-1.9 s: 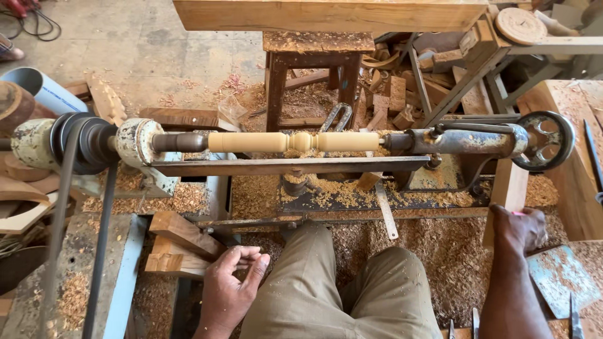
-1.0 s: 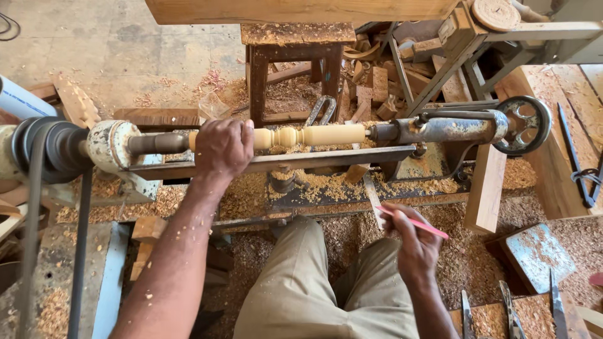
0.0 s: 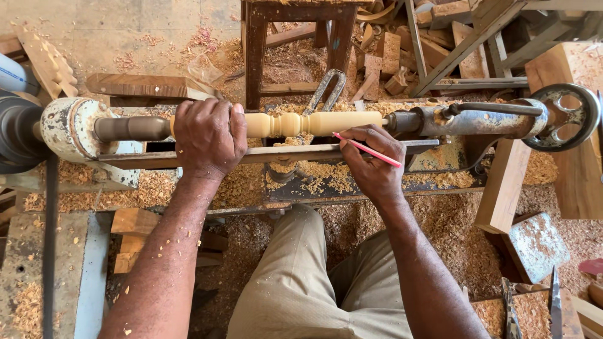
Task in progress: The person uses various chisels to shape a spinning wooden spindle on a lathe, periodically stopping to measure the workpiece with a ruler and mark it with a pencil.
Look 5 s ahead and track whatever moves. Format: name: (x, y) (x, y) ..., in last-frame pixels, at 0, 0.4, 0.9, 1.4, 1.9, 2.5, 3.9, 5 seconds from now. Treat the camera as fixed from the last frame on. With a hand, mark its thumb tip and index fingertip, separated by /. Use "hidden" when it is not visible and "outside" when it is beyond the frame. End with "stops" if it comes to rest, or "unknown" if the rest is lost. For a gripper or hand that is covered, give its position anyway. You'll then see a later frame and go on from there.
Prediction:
red pencil: (367, 150) (363, 148) (363, 148) (336, 173) (372, 192) (559, 257) (452, 90) (452, 93)
steel ruler: (387, 207) (387, 207) (387, 207) (387, 207) (362, 177) (465, 209) (374, 108) (371, 109)
left hand: (238, 105)/(231, 113) (233, 104)/(227, 114) (235, 104)/(229, 114) (232, 160)/(230, 142) (244, 290)/(242, 284) (291, 182)/(294, 171) (315, 108)/(318, 104) (313, 109)/(315, 106)
right hand: (344, 139)/(344, 133) (340, 138)/(339, 131) (341, 139)/(341, 132) (311, 162)/(311, 157) (358, 184)/(370, 174) (525, 249)/(519, 242) (434, 103)/(429, 96) (431, 104)/(426, 96)

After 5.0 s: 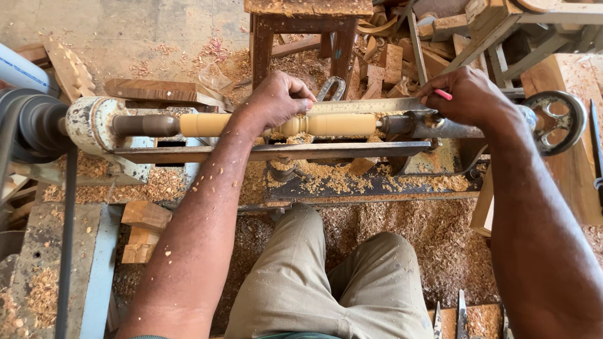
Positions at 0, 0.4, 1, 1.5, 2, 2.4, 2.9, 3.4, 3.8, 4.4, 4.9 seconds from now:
red pencil: (443, 94) (397, 100) (384, 105) (291, 142) (270, 138) (268, 137) (305, 144) (348, 97) (352, 99) (348, 97) (408, 233)
steel ruler: (366, 106) (322, 106) (314, 103) (318, 103) (317, 103) (316, 103) (317, 103) (300, 102) (298, 103) (293, 103) (331, 177)
left hand: (313, 106)/(315, 103) (270, 103)/(267, 104) (271, 101)/(266, 103) (268, 99)/(265, 101) (270, 100)/(267, 100) (270, 99)/(267, 100) (269, 99)/(266, 99) (273, 101)/(269, 100) (274, 101)/(271, 102) (269, 101)/(266, 103) (271, 136)/(269, 132)
right hand: (423, 104)/(419, 97) (385, 101)/(384, 94) (384, 91)/(382, 77) (283, 133)/(282, 127) (270, 132)/(269, 122) (267, 132)/(266, 122) (297, 115)/(295, 106) (343, 97)/(345, 91) (342, 99)/(346, 96) (338, 97)/(342, 95) (379, 237)/(388, 212)

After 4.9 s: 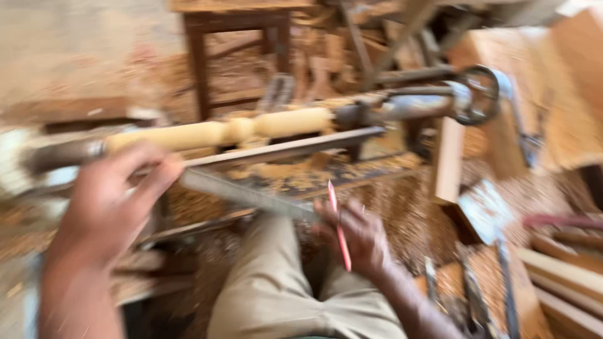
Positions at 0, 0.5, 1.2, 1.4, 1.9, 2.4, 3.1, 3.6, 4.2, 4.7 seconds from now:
red pencil: (339, 226) (408, 208) (413, 167) (388, 171) (362, 161) (337, 152) stops
steel ruler: (250, 195) (402, 169) (401, 149) (398, 151) (395, 157) (395, 157) (395, 157) (395, 157) (422, 169) (263, 103)
left hand: (174, 168)/(173, 162) (245, 310)/(238, 294) (276, 320)/(264, 309) (291, 315)/(278, 302) (291, 316)/(277, 305) (263, 314)/(248, 296) (272, 296)/(251, 271) (264, 305)/(243, 279) (244, 278)/(231, 260) (181, 115)/(184, 118)
right hand: (320, 233)/(321, 207) (393, 200)/(406, 191) (398, 161)/(388, 161) (375, 169)/(367, 172) (332, 143)/(339, 134) (390, 261)/(394, 252) (371, 298)/(384, 277) (391, 180)/(391, 175) (421, 206)/(414, 200) (356, 87)/(356, 96)

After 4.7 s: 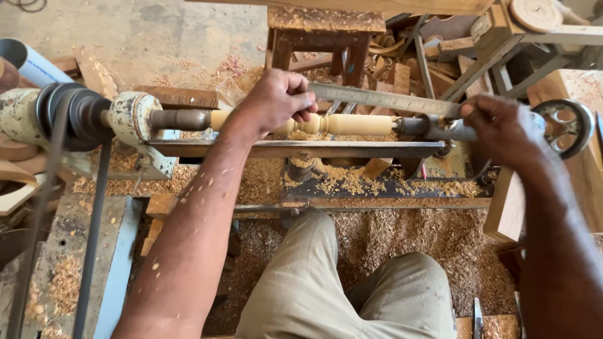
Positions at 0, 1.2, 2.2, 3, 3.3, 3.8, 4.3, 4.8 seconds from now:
steel ruler: (384, 100) (374, 108) (585, 108) hidden hidden hidden hidden hidden
left hand: (313, 98)/(312, 103) (316, 102)/(311, 104) (294, 100)/(277, 92) (341, 315)/(332, 292) (328, 305)/(320, 288) (326, 296)/(319, 282) (327, 290)/(321, 277) (342, 305)/(338, 291)
right hand: (472, 108)/(468, 119) (439, 104)/(444, 98) (574, 163)/(562, 166) (590, 250)/(591, 255) (533, 312)/(537, 305) outside outside outside

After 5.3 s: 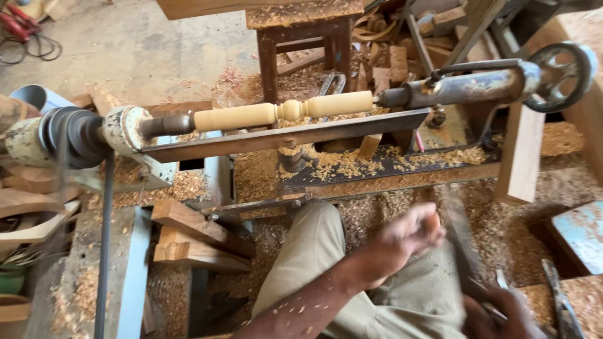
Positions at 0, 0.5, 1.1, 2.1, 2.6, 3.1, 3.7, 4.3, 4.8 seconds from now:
long flat dark steel chisel: (466, 259) (381, 226) (382, 218) (349, 223) (300, 226) (295, 223) (309, 219) (338, 218) (308, 218)
left hand: (438, 231)/(432, 239) (352, 129)/(372, 137) (348, 125)/(358, 133) (353, 124)/(362, 136) (285, 135)/(303, 144) (288, 130)/(304, 142) (289, 127)/(300, 131) (282, 129)/(300, 133) (287, 125)/(300, 131)
right hand: (459, 298)/(464, 285) (383, 248)/(391, 209) (388, 240)/(389, 205) (337, 247)/(360, 210) (283, 255)/(303, 214) (271, 248)/(298, 210) (288, 248)/(311, 207) (321, 225)/(325, 190) (285, 244)/(306, 202)

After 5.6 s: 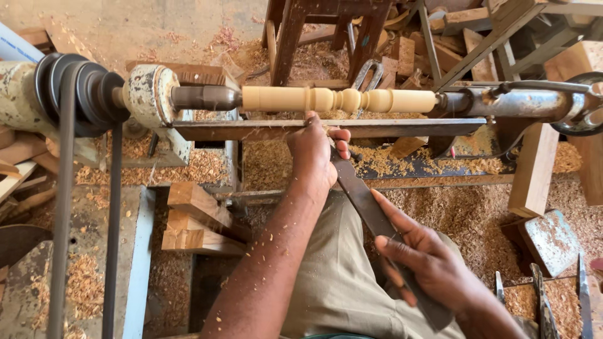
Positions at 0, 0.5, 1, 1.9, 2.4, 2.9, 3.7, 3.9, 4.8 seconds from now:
long flat dark steel chisel: (375, 218) (367, 219) (322, 220) (340, 215) (383, 207) (390, 205) (336, 208) (341, 206) (406, 171)
left hand: (311, 111)/(328, 120) (312, 109)/(327, 116) (321, 113)/(328, 119) (319, 109)/(334, 119) (312, 115)/(332, 124) (316, 113)/(330, 116) (318, 109)/(335, 127) (317, 110)/(336, 128) (330, 104)/(342, 113)
right hand: (378, 237)/(372, 192) (371, 244)/(364, 198) (311, 259)/(335, 209) (336, 253)/(350, 205) (392, 226)/(377, 184) (400, 222)/(385, 185) (336, 250)/(347, 199) (339, 251)/(351, 202) (439, 195)/(417, 165)

